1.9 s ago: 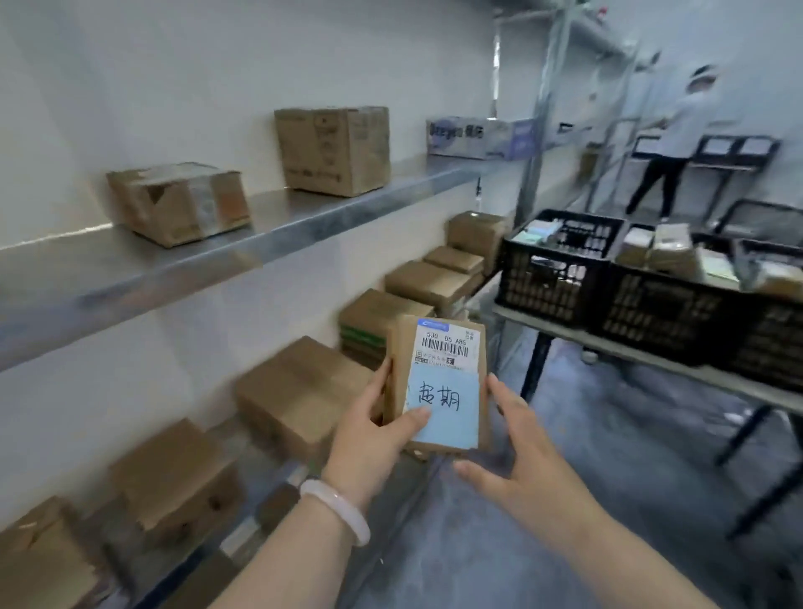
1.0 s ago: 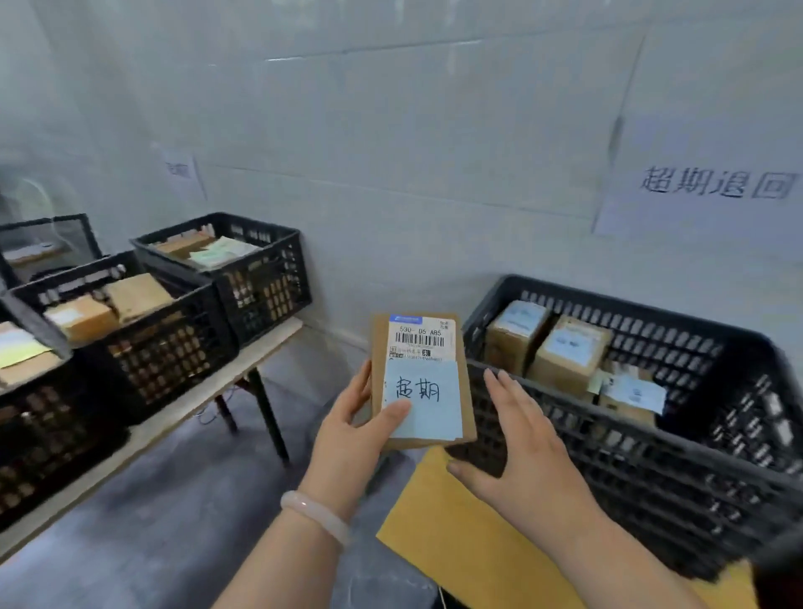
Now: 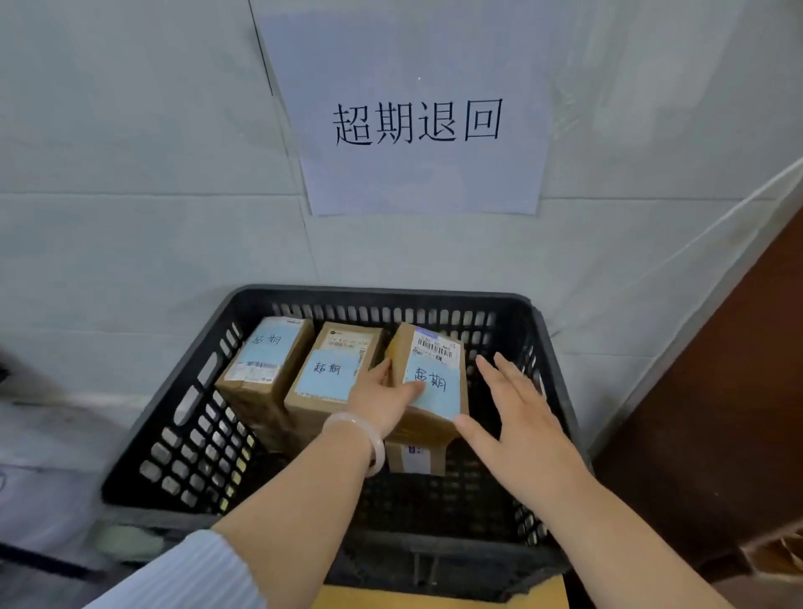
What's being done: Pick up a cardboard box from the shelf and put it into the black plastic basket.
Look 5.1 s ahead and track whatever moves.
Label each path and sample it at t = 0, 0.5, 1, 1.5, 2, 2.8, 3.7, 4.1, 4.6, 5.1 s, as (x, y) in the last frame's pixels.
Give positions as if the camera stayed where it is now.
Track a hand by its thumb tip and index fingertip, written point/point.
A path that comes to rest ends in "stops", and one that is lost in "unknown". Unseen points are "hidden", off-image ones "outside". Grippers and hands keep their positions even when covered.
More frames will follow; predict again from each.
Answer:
small cardboard box with blue note: (425, 380) (412, 383) (418, 364) (393, 391) hidden hidden hidden hidden hidden hidden
left hand: (422, 378)/(397, 351) (424, 420)/(420, 368) (421, 435)/(433, 367) (314, 461)/(280, 383) unknown
right hand: (455, 414)/(483, 348) (449, 415)/(466, 357) (447, 417)/(462, 360) (356, 478)/(374, 375) unknown

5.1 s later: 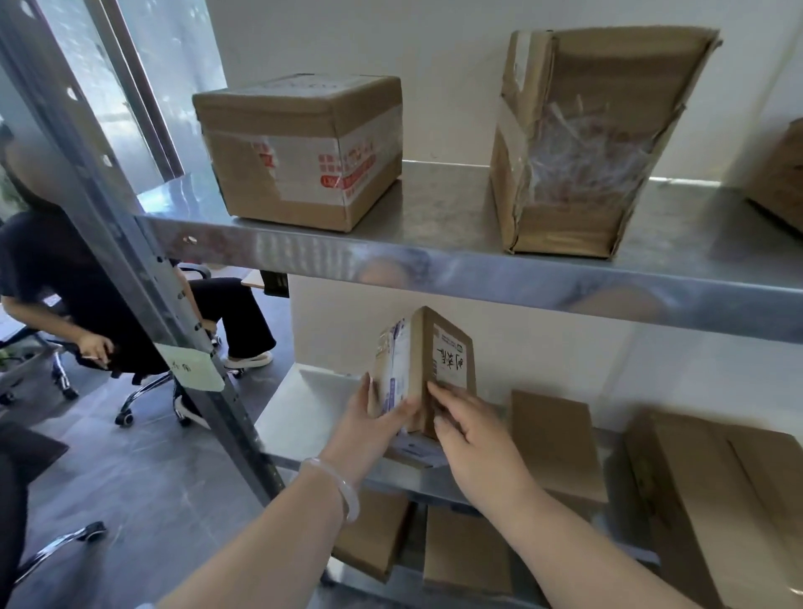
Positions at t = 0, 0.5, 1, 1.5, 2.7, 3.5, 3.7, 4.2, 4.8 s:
cardboard box with white and purple tape: (423, 380) (413, 398) (392, 411) (388, 416) (388, 416) (388, 416) (388, 416) hidden hidden
small cardboard box with green note: (556, 450) (556, 450) (556, 450) (549, 455) (573, 431) (588, 417) (624, 430) outside hidden
left hand: (421, 402)/(379, 371) (381, 401)/(386, 379) (372, 412)/(356, 382) (533, 441)/(521, 398) (568, 435)/(543, 410) (573, 439)/(549, 393) (605, 451)/(602, 400) outside unknown
right hand: (435, 410)/(427, 373) (426, 426)/(438, 384) (409, 442)/(423, 397) (568, 434)/(591, 398) (612, 452)/(604, 433) (633, 473)/(641, 426) (664, 501)/(683, 444) unknown

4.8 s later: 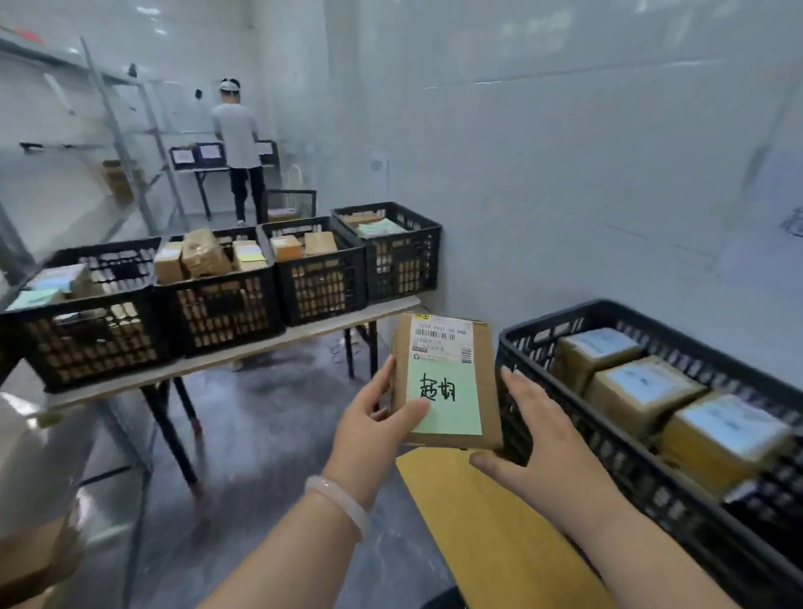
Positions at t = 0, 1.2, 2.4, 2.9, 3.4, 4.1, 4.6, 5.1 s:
small cardboard box with green note: (445, 380) (616, 331) (611, 325) (611, 325) hidden hidden hidden hidden
left hand: (425, 404)/(396, 355) (603, 315)/(607, 300) (585, 328)/(595, 296) (481, 379)/(478, 337) (219, 461)/(189, 412) outside outside outside
right hand: (470, 459)/(507, 363) (603, 370)/(661, 333) (579, 360)/(625, 326) (485, 393)/(497, 342) (227, 490)/(227, 402) outside outside outside

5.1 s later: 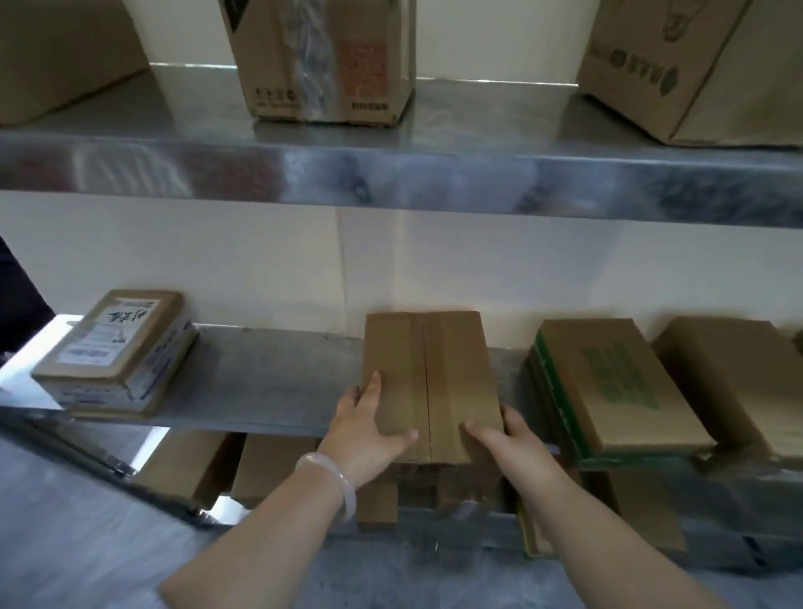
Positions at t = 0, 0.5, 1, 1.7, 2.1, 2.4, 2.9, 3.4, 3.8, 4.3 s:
large cardboard box with yellow and red tape: (428, 392) (405, 355) (385, 347) (362, 376) (354, 385) (338, 384) stops
cardboard box with green tape: (615, 390) (615, 390) (615, 390) (615, 390) (615, 390) (615, 390) (605, 385) (594, 369) (594, 362) (602, 363)
left hand: (419, 427)/(375, 368) (424, 376)/(396, 331) (364, 353)/(324, 314) (296, 376)/(293, 351) (325, 386)/(305, 322) (447, 375)/(440, 314) (626, 399)/(579, 349) (614, 376)/(546, 334) (649, 373)/(546, 322) (575, 364)/(569, 336)
right hand: (463, 417)/(487, 398) (415, 394)/(455, 335) (360, 401)/(355, 338) (368, 413)/(396, 364) (367, 404)/(400, 355) (473, 378)/(505, 329) (645, 393)/(670, 357) (649, 366)/(631, 355) (649, 374)/(640, 346) (663, 375)/(646, 355)

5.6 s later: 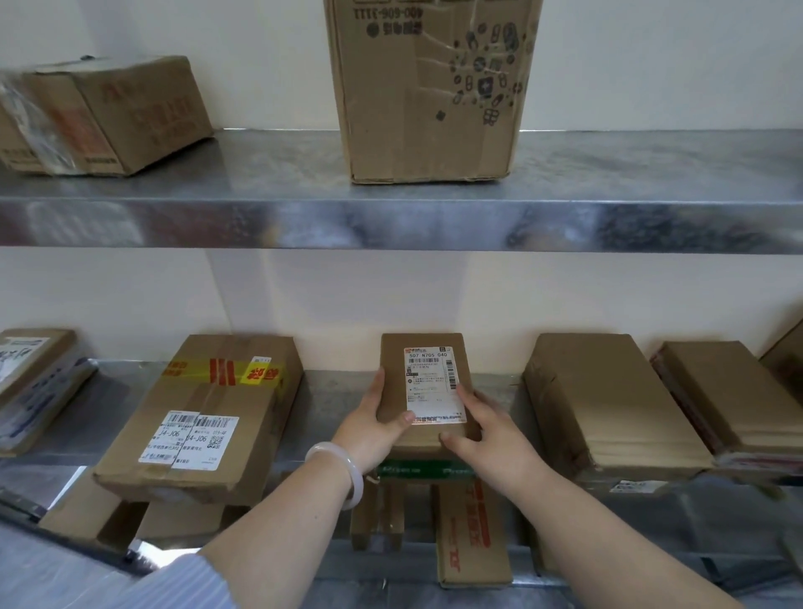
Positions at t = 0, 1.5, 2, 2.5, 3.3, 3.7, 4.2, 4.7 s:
cardboard box with green tape: (427, 399) (489, 402) (489, 402) (489, 402) (489, 402) (489, 402) (489, 402) hidden
larger cardboard box with green note: (611, 411) (605, 405) (604, 394) (612, 389) (624, 387) (615, 368) (399, 454) hidden
left hand: (412, 408)/(381, 364) (635, 427)/(590, 373) (638, 409)/(570, 379) (681, 408)/(569, 372) (686, 425)/(569, 357) (668, 417)/(575, 355) (384, 566)/(316, 512) unknown
right hand: (441, 429)/(455, 377) (674, 420)/(696, 392) (692, 412)/(670, 380) (714, 418)/(703, 369) (706, 421)/(691, 387) (692, 386)/(684, 329) (469, 497)/(452, 391) unknown

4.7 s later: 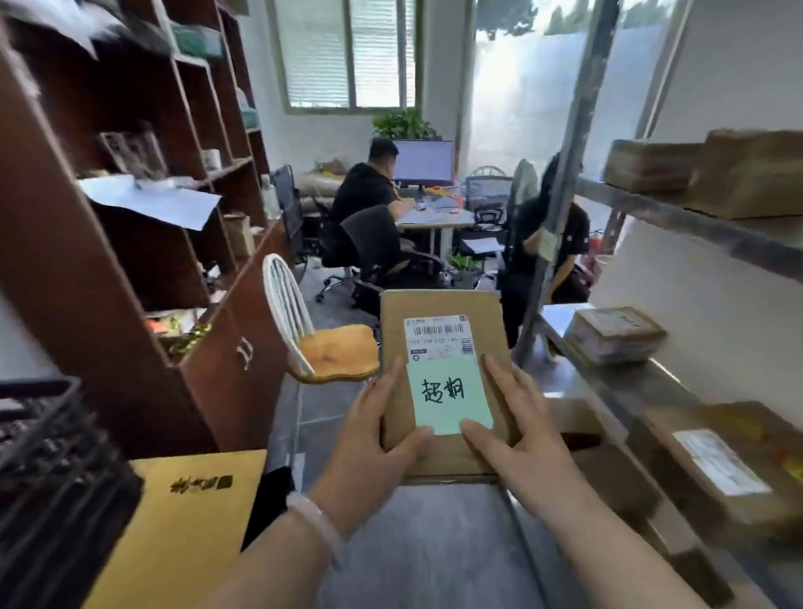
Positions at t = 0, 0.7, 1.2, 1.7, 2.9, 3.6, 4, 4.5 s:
larger cardboard box with green note: (445, 383) (52, 354) outside outside outside hidden hidden hidden
left hand: (434, 430)/(405, 354) (76, 395)/outside outside outside outside unknown
right hand: (463, 423)/(488, 354) (104, 371)/(79, 310) outside outside outside unknown

